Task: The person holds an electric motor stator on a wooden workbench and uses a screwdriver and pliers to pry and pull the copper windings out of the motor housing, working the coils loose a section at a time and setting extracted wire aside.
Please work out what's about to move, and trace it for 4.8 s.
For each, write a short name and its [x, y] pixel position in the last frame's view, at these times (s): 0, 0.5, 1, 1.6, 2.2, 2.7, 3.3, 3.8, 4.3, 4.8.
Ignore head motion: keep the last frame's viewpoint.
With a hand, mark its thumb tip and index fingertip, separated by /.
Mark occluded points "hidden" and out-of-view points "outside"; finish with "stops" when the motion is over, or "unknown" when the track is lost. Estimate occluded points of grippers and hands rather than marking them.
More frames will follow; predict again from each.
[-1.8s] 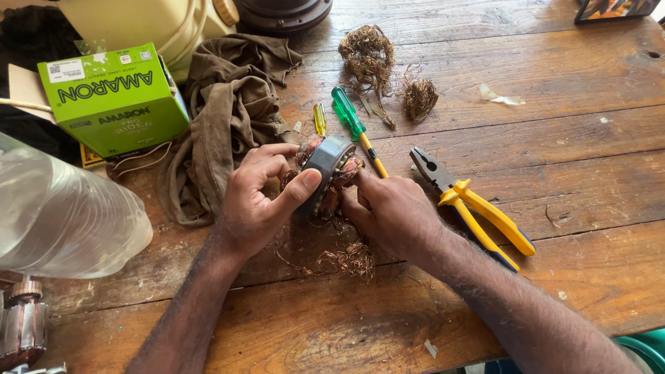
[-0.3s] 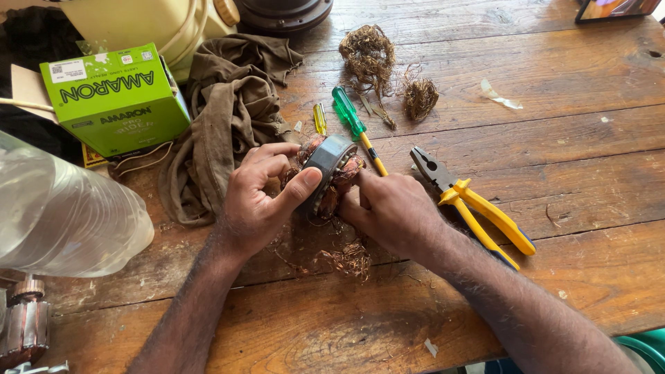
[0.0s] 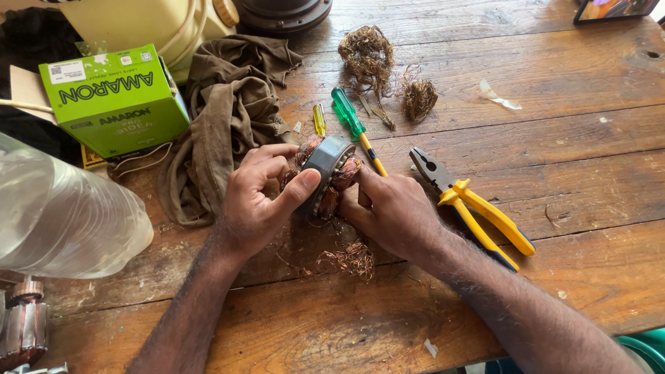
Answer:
left hand: [313, 181]/[290, 193] [313, 180]/[293, 191] [312, 179]/[293, 190] [312, 179]/[296, 189] [311, 180]/[294, 190] [312, 182]/[294, 189] [309, 181]/[302, 181] [335, 204]/[319, 167] [324, 226]/[319, 176] [319, 225]/[321, 181]

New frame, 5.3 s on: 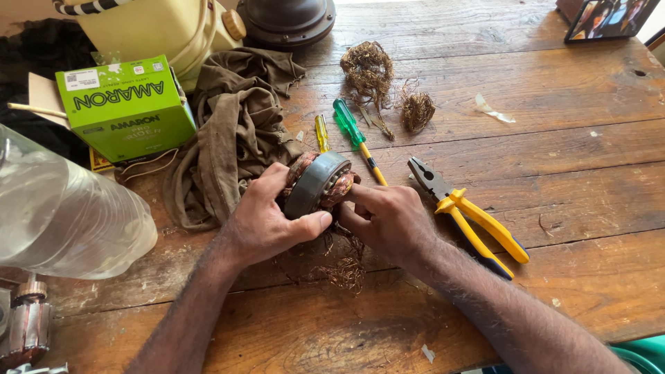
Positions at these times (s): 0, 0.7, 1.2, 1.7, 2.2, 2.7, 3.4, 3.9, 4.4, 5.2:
motor stator with copper windings: [317, 187] [320, 186] [305, 176] [307, 172] [316, 174] [315, 179] [316, 178] [317, 176] [316, 176] [316, 168]
green-handled screwdriver: [361, 143] [361, 143] [361, 143] [361, 143] [361, 143] [359, 153] [492, 163] [416, 211] [402, 225] [401, 227]
yellow-handled pliers: [451, 202] [451, 202] [451, 202] [451, 202] [460, 255] [451, 200] stops
left hand: [324, 221]/[316, 186] [324, 219]/[314, 183] [311, 203]/[300, 154] [318, 191]/[286, 151] [307, 196]/[311, 139] [324, 230]/[311, 137] [337, 243]/[311, 135] [340, 238]/[311, 136] [337, 234]/[312, 135] [340, 216]/[335, 155]
right hand: [343, 206]/[339, 197] [338, 215]/[345, 201] [343, 208]/[341, 195] [358, 181]/[367, 183] [385, 171]/[393, 160] [371, 194]/[369, 177] [428, 150]/[424, 158] [368, 182]/[364, 194] [346, 207]/[349, 199] [348, 207]/[337, 193]

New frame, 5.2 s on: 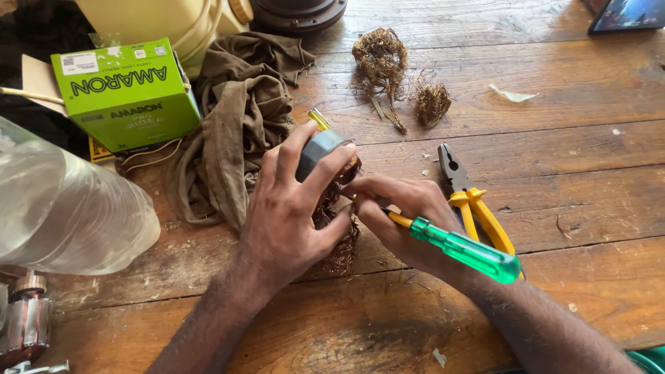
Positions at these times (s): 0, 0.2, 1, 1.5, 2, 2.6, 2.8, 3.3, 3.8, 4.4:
motor stator with copper windings: [327, 162] [310, 156] [306, 163] [304, 164] [300, 167] [299, 166] [299, 166] [297, 164] [313, 173] [314, 176]
green-handled screwdriver: [420, 229] [417, 231] [404, 249] [397, 252] [415, 225] [384, 267] [383, 269] [465, 243] [490, 173] [362, 168]
left hand: [350, 213]/[348, 150] [346, 202]/[324, 132] [322, 194]/[303, 123] [316, 188]/[300, 124] [305, 186]/[295, 134] [303, 186]/[292, 134] [303, 187]/[292, 134] [305, 189]/[280, 103] [327, 196]/[307, 143] [323, 201]/[308, 140]
right hand: [360, 204]/[348, 189] [357, 199]/[344, 184] [347, 210]/[336, 192] [351, 220]/[334, 192] [348, 192]/[330, 182] [337, 227]/[321, 199] [337, 228]/[321, 197] [400, 166]/[387, 176] [421, 139]/[412, 185] [367, 188]/[371, 151]

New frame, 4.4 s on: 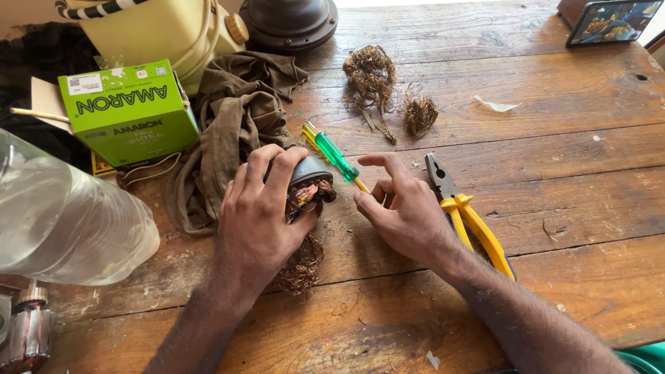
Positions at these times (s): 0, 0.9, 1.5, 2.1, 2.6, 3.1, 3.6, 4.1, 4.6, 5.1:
green-handled screwdriver: [353, 178] [353, 165] [358, 163] [417, 107] [475, 114] [386, 233] [381, 235] [360, 302] [389, 263] [375, 268]
left hand: [317, 210]/[301, 152] [315, 216]/[304, 147] [308, 184]/[295, 143] [287, 161]/[277, 142] [309, 177]/[296, 143] [306, 174]/[287, 149] [309, 171]/[290, 161] [309, 167]/[290, 164] [314, 173]/[289, 163] [331, 209]/[290, 160]
right hand: [359, 197]/[363, 161] [374, 191]/[373, 171] [374, 186]/[374, 172] [420, 131]/[414, 134] [459, 142]/[449, 141] [343, 236]/[351, 220] [343, 236]/[353, 226] [342, 281]/[337, 262] [348, 254]/[356, 242] [333, 265]/[342, 240]

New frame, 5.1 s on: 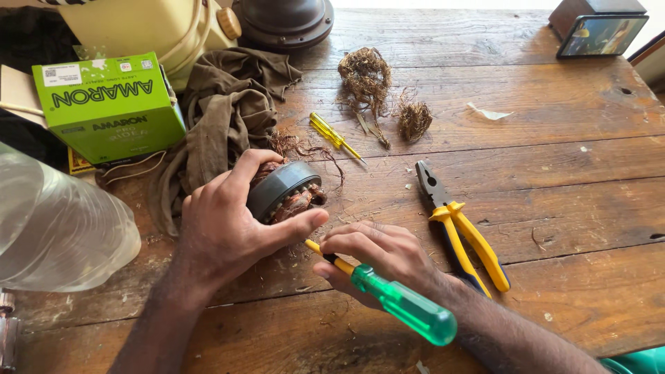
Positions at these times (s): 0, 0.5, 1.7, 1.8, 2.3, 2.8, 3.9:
green-handled screwdriver: [363, 277] [378, 266] [389, 292] [389, 292] [386, 292] [378, 295] [382, 291]
left hand: [320, 216]/[279, 164] [315, 208]/[280, 161] [306, 188]/[284, 143] [305, 188]/[283, 142] stops
right hand: [319, 273]/[330, 248] [322, 265]/[322, 235] [333, 250]/[326, 235] [331, 250]/[324, 235] [331, 250]/[323, 233] [325, 262]/[314, 240] [324, 254]/[326, 244]

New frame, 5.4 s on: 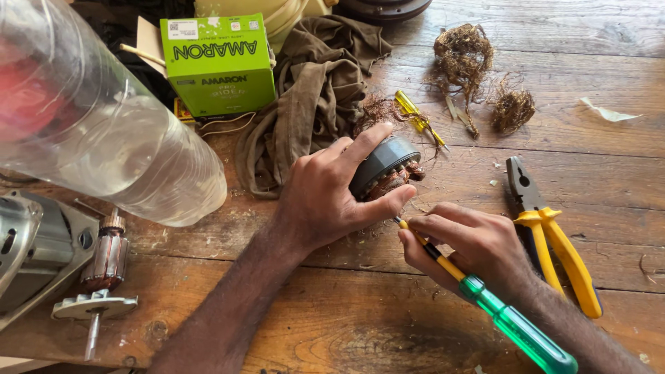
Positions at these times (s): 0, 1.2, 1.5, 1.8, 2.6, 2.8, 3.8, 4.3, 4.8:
motor stator with copper windings: [384, 169] [372, 148] [369, 146] [360, 145] [371, 150] [371, 151] [385, 167] [381, 171] [379, 170]
green-handled screwdriver: [471, 287] [425, 297] [429, 296] [435, 288] [484, 266] [490, 266] [546, 336] hidden hidden
left hand: [409, 192]/[385, 126] [391, 152]/[370, 113] [387, 149]/[365, 116] [366, 135]/[356, 116] [386, 148]/[366, 115] [389, 154]/[366, 115] [402, 192]/[380, 148] [400, 194]/[381, 155] [393, 198]/[371, 158]
right hand: [409, 240]/[410, 234] [391, 235]/[401, 229] [393, 234]/[400, 223] [398, 228]/[403, 213] [411, 220]/[419, 212] [413, 220]/[420, 212] [452, 261]/[429, 247] unknown

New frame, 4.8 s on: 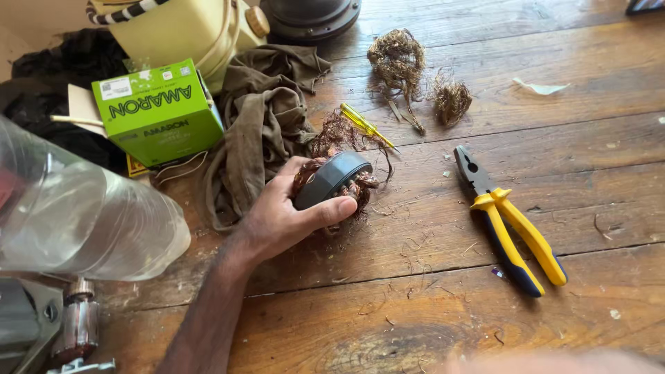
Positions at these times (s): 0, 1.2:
right hand: outside [402, 230]/[377, 228]

